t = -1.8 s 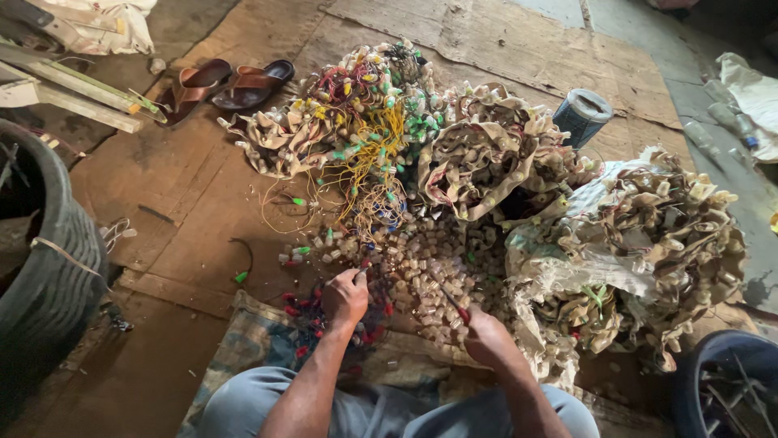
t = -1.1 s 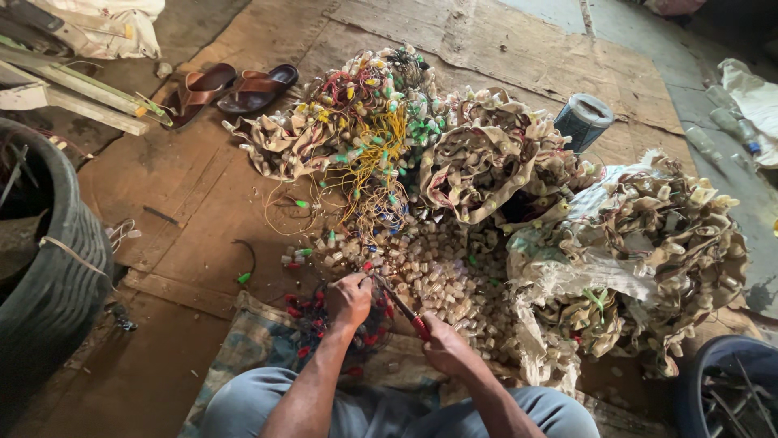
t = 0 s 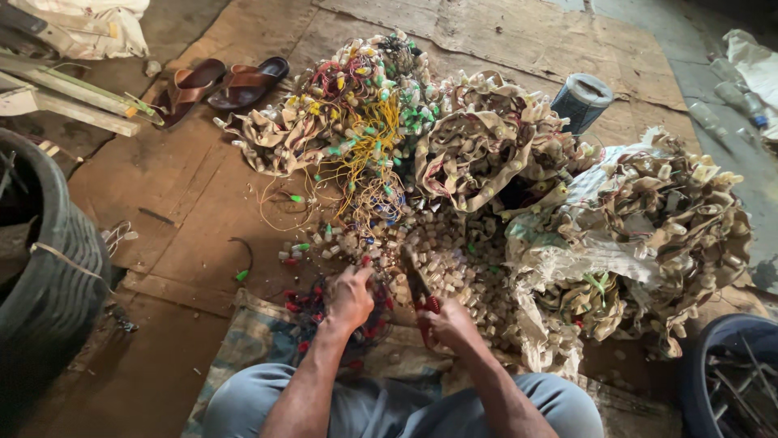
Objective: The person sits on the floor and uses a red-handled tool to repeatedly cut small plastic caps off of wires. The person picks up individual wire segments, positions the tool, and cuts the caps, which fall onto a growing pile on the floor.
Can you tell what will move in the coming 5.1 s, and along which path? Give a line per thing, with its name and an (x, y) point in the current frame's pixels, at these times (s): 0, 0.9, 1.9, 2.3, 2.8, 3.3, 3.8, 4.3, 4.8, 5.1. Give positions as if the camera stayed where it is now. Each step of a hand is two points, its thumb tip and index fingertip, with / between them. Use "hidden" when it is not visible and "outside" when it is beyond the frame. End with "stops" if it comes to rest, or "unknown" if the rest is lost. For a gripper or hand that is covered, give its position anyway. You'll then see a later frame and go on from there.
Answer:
red-handled cutting pliers: (422, 296) (417, 348) stops
left hand: (365, 288)/(371, 272) (366, 305)/(372, 296) (381, 299)/(382, 290) (380, 294)/(378, 291) (378, 294)/(377, 291) (378, 293)/(379, 287) (377, 299)/(375, 271) (374, 298)/(378, 273) (374, 294)/(380, 270) (374, 277)/(371, 270)
right hand: (419, 313)/(418, 313) (381, 309)/(368, 292) (395, 279)/(395, 290) (395, 284)/(392, 283) (409, 287)/(401, 286) (418, 277)/(415, 261) (393, 297)/(387, 290) (390, 299)/(382, 287) (383, 304)/(389, 316) (373, 317)/(374, 336)

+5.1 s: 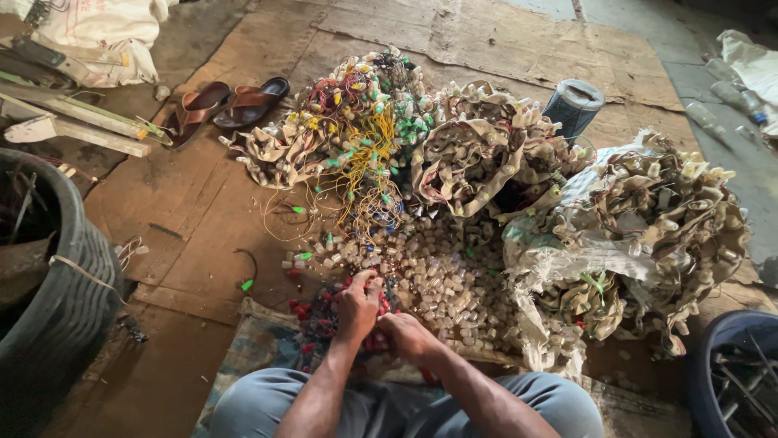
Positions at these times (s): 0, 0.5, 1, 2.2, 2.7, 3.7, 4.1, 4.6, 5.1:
dark wire bundle with red lights: (337, 320) (336, 317) (332, 304) (330, 320) (328, 314) stops
left hand: (378, 281)/(375, 275) (372, 279)/(370, 278) (355, 268)/(350, 265) (361, 312)/(355, 301) (365, 316)/(357, 307) (388, 300)/(388, 292) (389, 302)/(390, 289) (388, 294)/(387, 287) (385, 294)/(377, 264)
right hand: (378, 320)/(379, 338) (384, 326)/(381, 342) (383, 329)/(382, 321) (427, 309)/(448, 289) (370, 297)/(371, 289) (401, 290)/(400, 281) (401, 283)/(397, 288) (423, 276)/(426, 258) (402, 289)/(396, 287)

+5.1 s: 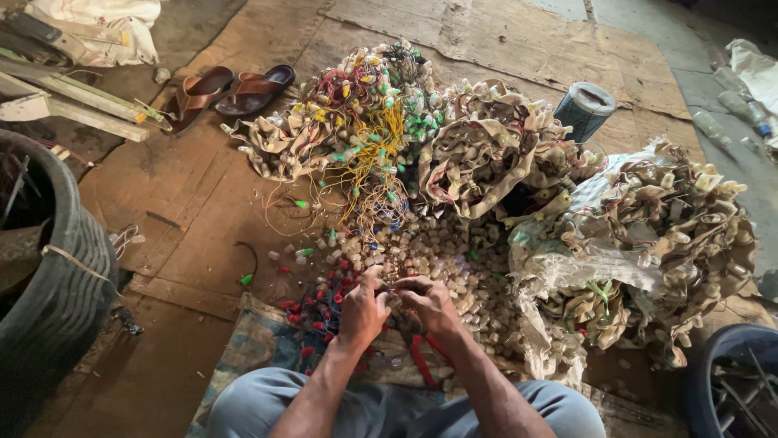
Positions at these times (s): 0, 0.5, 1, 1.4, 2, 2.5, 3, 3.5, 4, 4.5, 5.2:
red-handled cutting pliers: (419, 342) (419, 342) (419, 342) (417, 340) (455, 286) (486, 288) (400, 320) (399, 312) (400, 314) (419, 294) (417, 328)
left hand: (386, 296)/(379, 266) (393, 312)/(400, 285) (392, 295)/(394, 288) (375, 281)/(379, 278) (361, 271)/(362, 268) (352, 266)/(355, 265) (351, 270)/(353, 270) (355, 275)/(358, 274) (359, 277)/(360, 275) (364, 277)/(366, 268) (363, 276)/(356, 281)
right hand: (404, 292)/(397, 289) (401, 291)/(400, 291) (411, 281)/(409, 282) (425, 345)/(432, 344) (459, 313)/(461, 305) (489, 318)/(485, 309) (411, 343)/(403, 326) (416, 339)/(408, 328) (407, 329)/(405, 320) (413, 302)/(416, 314) (420, 341)/(425, 346)

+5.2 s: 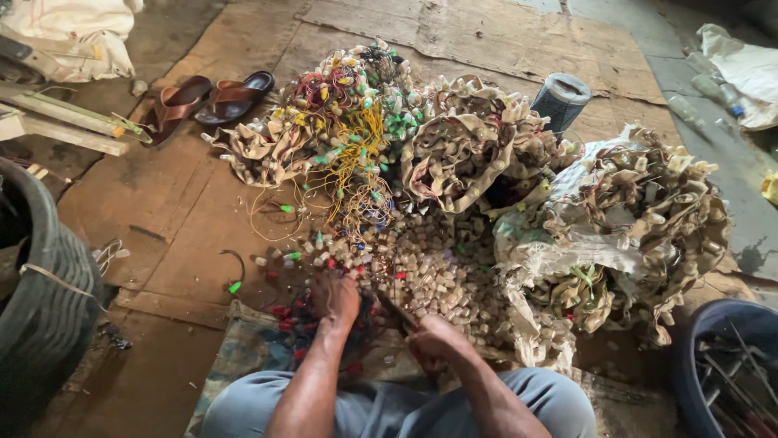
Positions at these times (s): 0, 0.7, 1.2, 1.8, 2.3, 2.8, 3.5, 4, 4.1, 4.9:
red-handled cutting pliers: (406, 325) (410, 344) (410, 344) (410, 344) (410, 344) (410, 344) (413, 340) (397, 311) stops
left hand: (353, 277)/(346, 282) (376, 304)/(380, 288) (375, 304)/(381, 286) (375, 299)/(380, 286) (369, 303)/(379, 277) (381, 305)/(380, 287) (372, 283)/(369, 288) (354, 279)/(356, 274) (354, 277)/(355, 278) (360, 279)/(359, 279)
right hand: (411, 338)/(416, 343) (391, 284)/(385, 295) (390, 289)/(388, 285) (414, 283)/(417, 263) (388, 298)/(384, 290) (390, 295)/(387, 290) (421, 342)/(426, 341) (413, 339)/(398, 323) (412, 340)/(394, 324) (407, 337)/(405, 324)

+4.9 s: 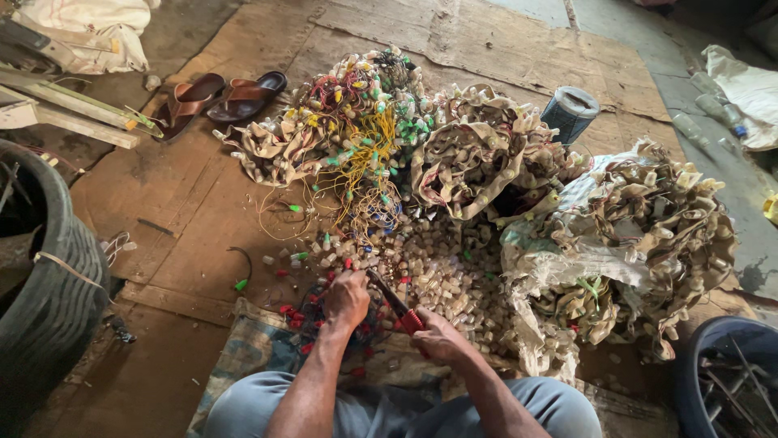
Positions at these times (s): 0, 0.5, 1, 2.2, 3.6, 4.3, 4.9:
red-handled cutting pliers: (402, 311) (394, 312) (391, 306) (412, 316) (410, 345) stops
left hand: (366, 280)/(364, 279) (365, 273)/(364, 269) (365, 283)/(364, 286) (380, 312)/(366, 299) (381, 319)/(378, 321) (377, 325)/(376, 310) (367, 311)/(369, 302)
right hand: (412, 339)/(410, 326) (390, 319)/(389, 331) (388, 323)/(389, 329) (405, 327)/(410, 343) (411, 308)/(405, 300) (389, 316)/(386, 308) (385, 296)/(389, 302)

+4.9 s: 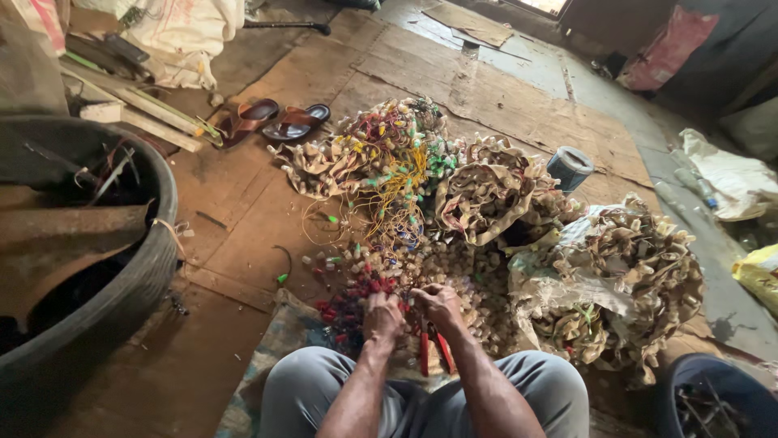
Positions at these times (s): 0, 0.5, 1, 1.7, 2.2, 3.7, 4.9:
red-handled cutting pliers: (430, 342) (430, 342) (437, 319) (419, 320) (420, 320) (432, 317) (435, 347)
dark wire bundle with red lights: (360, 307) (363, 313) (366, 308) (359, 314) (355, 317) (373, 305) (382, 295)
left hand: (395, 305)/(396, 298) (398, 293)/(397, 290) (389, 288)/(389, 288) (392, 279)/(390, 278) (384, 291)/(386, 292) (386, 312)/(387, 305) (401, 309)/(403, 307)
right hand: (413, 291)/(415, 298) (432, 306)/(435, 314) (431, 328)/(434, 336) (427, 349)/(417, 335) (426, 349)/(424, 339) (426, 316)/(430, 304) (415, 301)/(410, 300)

